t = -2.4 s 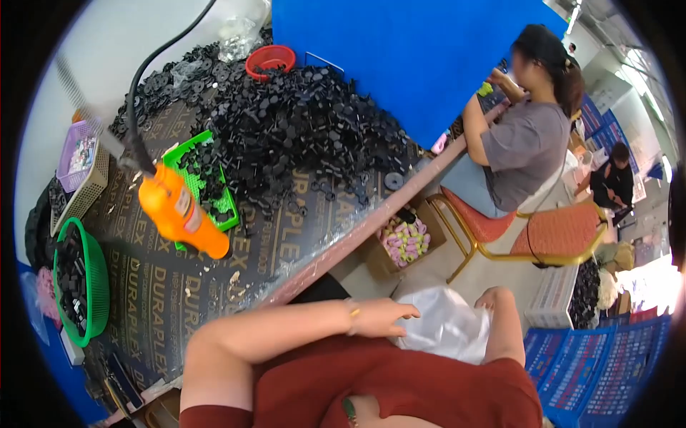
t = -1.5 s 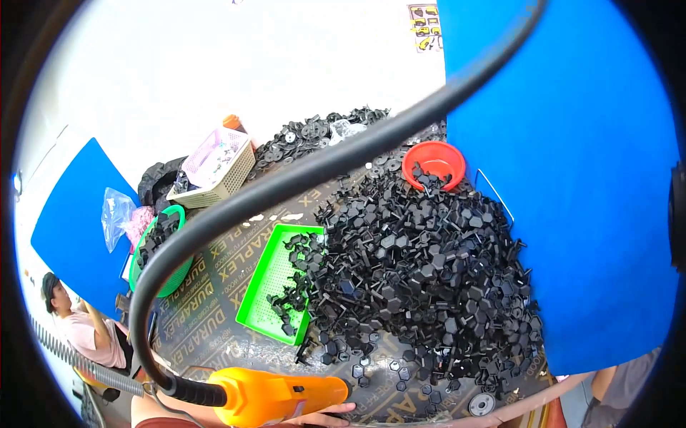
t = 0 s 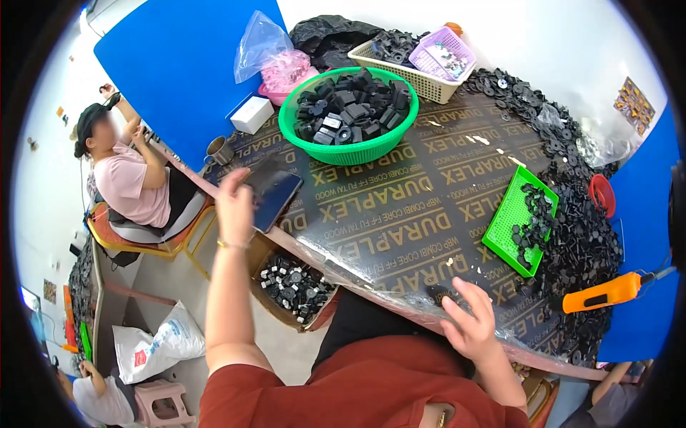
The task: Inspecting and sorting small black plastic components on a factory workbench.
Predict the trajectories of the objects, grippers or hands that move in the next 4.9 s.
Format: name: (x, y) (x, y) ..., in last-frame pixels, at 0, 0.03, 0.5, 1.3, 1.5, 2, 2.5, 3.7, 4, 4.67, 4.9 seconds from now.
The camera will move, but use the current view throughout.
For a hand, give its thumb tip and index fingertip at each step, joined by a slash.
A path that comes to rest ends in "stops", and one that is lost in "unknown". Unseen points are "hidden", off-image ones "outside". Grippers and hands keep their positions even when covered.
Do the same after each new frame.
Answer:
green perforated rectangular tray: (521, 220) (521, 220) (521, 220) (521, 220) (522, 216) (520, 207) (521, 208) (460, 261) (482, 284) (523, 312) (524, 313)
left hand: (248, 189)/(253, 173) (233, 186)/(234, 172) (205, 177)/(201, 171) (317, 141)/(330, 149) (327, 147)/(339, 153) (354, 154)/(367, 159) (490, 251)/(494, 236) (398, 305)/(397, 298) (419, 322)/(419, 315) (468, 348)/(471, 343) (469, 350)/(471, 345)
right hand: (442, 321)/(444, 301) (444, 322)/(443, 300) (519, 375)/(305, 324) (469, 277)/(480, 241) (501, 270)/(507, 253) (516, 250)/(520, 247) (527, 228)/(523, 207) (528, 230)/(561, 200) (522, 270)/(532, 247) (554, 285)/(584, 259) (552, 268)/(580, 235)

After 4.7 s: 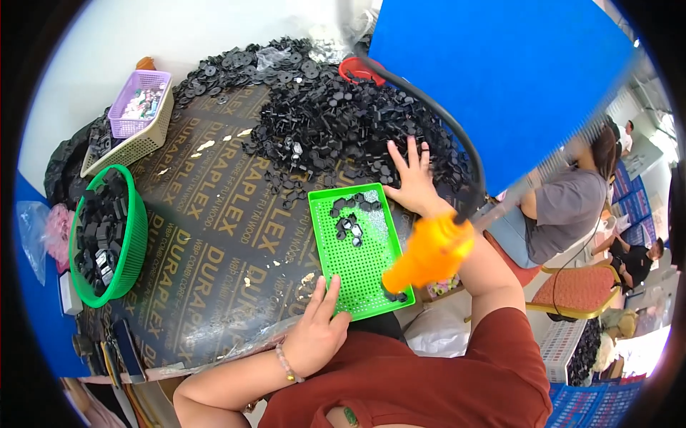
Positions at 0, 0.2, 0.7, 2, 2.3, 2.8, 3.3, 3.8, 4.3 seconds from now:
green perforated rectangular tray: (359, 253) (362, 251) (398, 234) (410, 225) (420, 214) stops
handful of black plastic parts: (352, 217) (352, 217) (352, 217) (389, 192) (379, 186) hidden hidden hidden hidden
small cluster of black plastic parts: (396, 295) (396, 295) (396, 295) (396, 295) (396, 295) (396, 295) (449, 244) (408, 165) hidden
left hand: (343, 325)/(339, 321) (346, 325)/(342, 321) (378, 311)/(373, 307) (318, 318)/(314, 302) (316, 321)/(315, 308) (320, 271)/(320, 265) (378, 197)/(374, 198) (358, 147)/(346, 152) (326, 265)/(320, 247)
right hand: (383, 190)/(391, 144) (366, 179)/(367, 130) (449, 178)/(445, 159) (389, 213)/(383, 175) (388, 197)/(377, 181) (387, 142)/(380, 129) (442, 240)/(437, 230) (402, 155)/(397, 146) (444, 219)/(449, 207)

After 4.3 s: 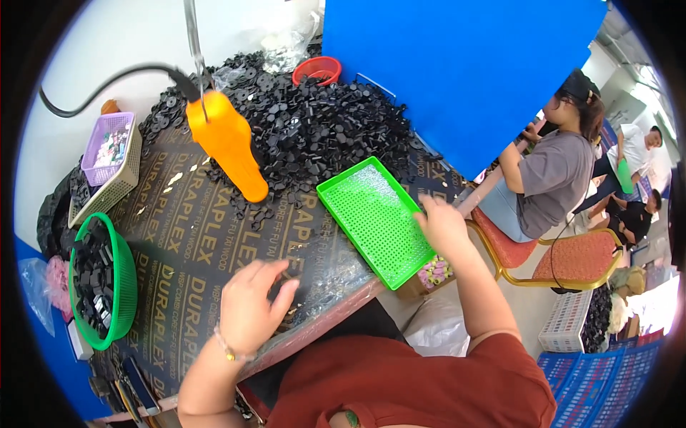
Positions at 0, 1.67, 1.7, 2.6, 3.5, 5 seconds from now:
green perforated rectangular tray: (378, 221) (378, 221) (378, 221) (378, 221) (376, 210) (370, 205)
orange electric screwdriver: (227, 144) (227, 144) (227, 144) (227, 144) (206, 254) (216, 261)
left hand: (294, 284)/(285, 267) (313, 313)/(311, 296) (321, 311)/(319, 294) (348, 284)/(339, 253) (262, 271)/(233, 239) (268, 282)/(239, 245)
right hand: (419, 214)/(423, 200) (397, 155)/(395, 152) (387, 154)/(382, 150) (399, 202)/(379, 181) (398, 275)/(388, 267) (358, 212)/(351, 182)

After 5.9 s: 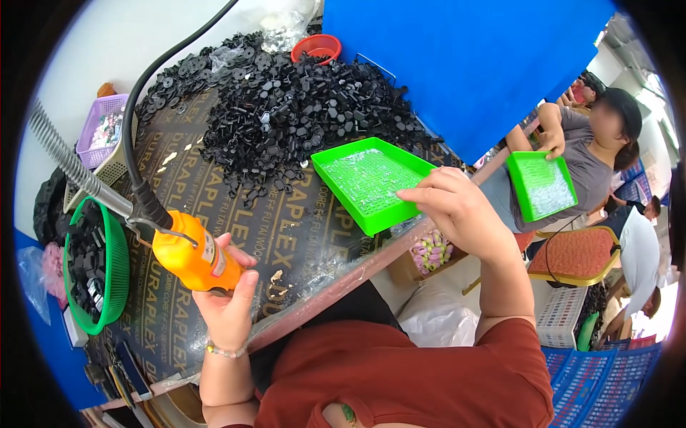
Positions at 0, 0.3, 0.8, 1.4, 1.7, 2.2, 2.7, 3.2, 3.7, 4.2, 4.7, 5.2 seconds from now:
green perforated rectangular tray: (375, 185) (366, 186) (359, 190) (359, 190) (359, 190) (359, 190) (359, 190) (359, 190) (359, 190) (368, 191) (355, 188) (288, 216)
green rectangular tray of screws: (541, 185) (541, 185) (439, 172) (433, 165) (427, 160) (427, 160) (427, 160) (427, 160) (427, 160) (429, 164) (445, 181) (411, 192)
orange electric screwdriver: (197, 255) (200, 254) (196, 213) (228, 238) (212, 242) (206, 244) (209, 244) (214, 238) (236, 232) (320, 220) stops
handful of small silver screws: hidden hidden hidden hidden hidden (429, 179) (439, 162) (379, 168) (344, 197) stops
left hand: (255, 273)/(223, 233) (258, 273)/(226, 233) (250, 248)/(219, 211) (276, 265)/(245, 227) (266, 266)/(236, 227) (261, 264)/(230, 228) (260, 264)/(230, 231) (264, 264)/(240, 232) (277, 272)/(255, 236) (312, 244)/(319, 220) (353, 258)/(352, 253) (278, 299)/(271, 297)
right hand: (423, 207)/(405, 196) (406, 234)/(395, 228) (478, 198)/(494, 190) (463, 198)/(466, 183) (460, 205)/(450, 173) (437, 193)/(414, 171) (435, 167)/(434, 168) (381, 178)/(376, 174) (363, 214)/(354, 205) (466, 185)/(475, 179) (475, 205)/(482, 190) (449, 217)/(453, 198)

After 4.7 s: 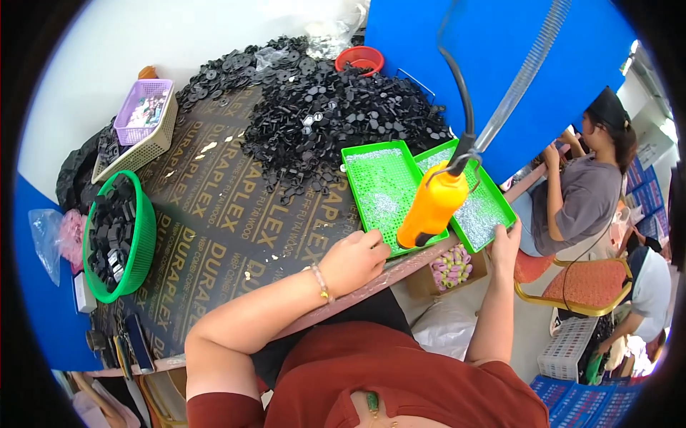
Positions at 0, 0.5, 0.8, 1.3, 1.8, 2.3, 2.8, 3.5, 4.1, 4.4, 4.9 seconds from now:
green perforated rectangular tray: (388, 197) (323, 216) (305, 228) (269, 259) (228, 269) (126, 182) (84, 143) (110, 124) stops
green rectangular tray of screws: (473, 200) (439, 208) (425, 199) (419, 196) (412, 190) (407, 181) stops
orange electric screwdriver: (433, 205) (433, 205) (433, 205) (433, 205) (433, 205) (394, 176) (405, 177) (388, 182) (391, 186) (404, 181) (402, 182)
left hand: (380, 263)/(380, 258) (304, 292)/(298, 289) (285, 305)/(279, 303) (253, 338)/(247, 336) (229, 342)/(222, 342) (137, 264)/(126, 265) (83, 180)/(78, 178) (93, 159)/(91, 153) (83, 148)/(82, 131) (171, 259)/(169, 241) (130, 290)/(140, 279)
right hand: (499, 226)/(507, 212) (473, 235)/(478, 217) (464, 226)/(473, 213) (463, 219)/(471, 207) (438, 210)/(462, 186) (365, 204)/(368, 168) (372, 197)/(381, 168) (351, 199)/(366, 172) (347, 209)/(365, 171) (362, 211)/(399, 150) (414, 229)/(473, 179)

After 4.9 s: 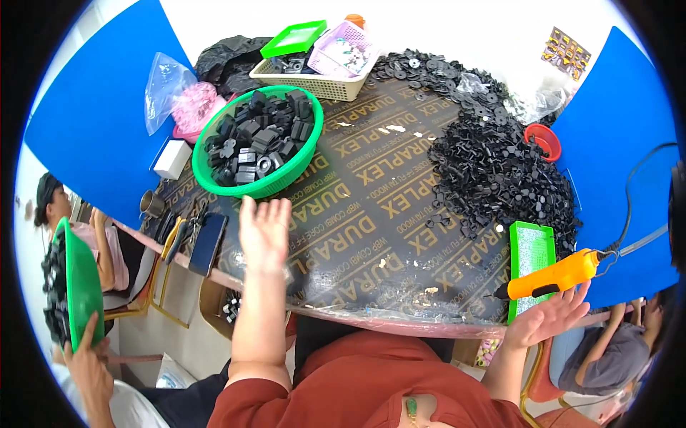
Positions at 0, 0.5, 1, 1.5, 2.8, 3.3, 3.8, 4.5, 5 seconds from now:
round green plastic basket: (258, 142) (294, 142) (379, 121) (366, 98) (380, 67) (248, 72) (76, 101) hidden hidden
left hand: (249, 198)/(260, 193) (267, 189)/(270, 183) (336, 180)/(317, 179) (363, 161)/(306, 167) (366, 234)/(361, 194) (331, 270)/(349, 256) (335, 295)/(356, 293) (220, 262)/(216, 252) (222, 326)/(225, 331)
right hand: (545, 313)/(591, 302) (447, 282)/(494, 239) (434, 112)/(437, 78) (411, 79)/(409, 39) (466, 125)/(478, 79) (342, 4)/outside (247, 76)/(249, 62) (368, 260)/(375, 206) (348, 286)/(337, 257)

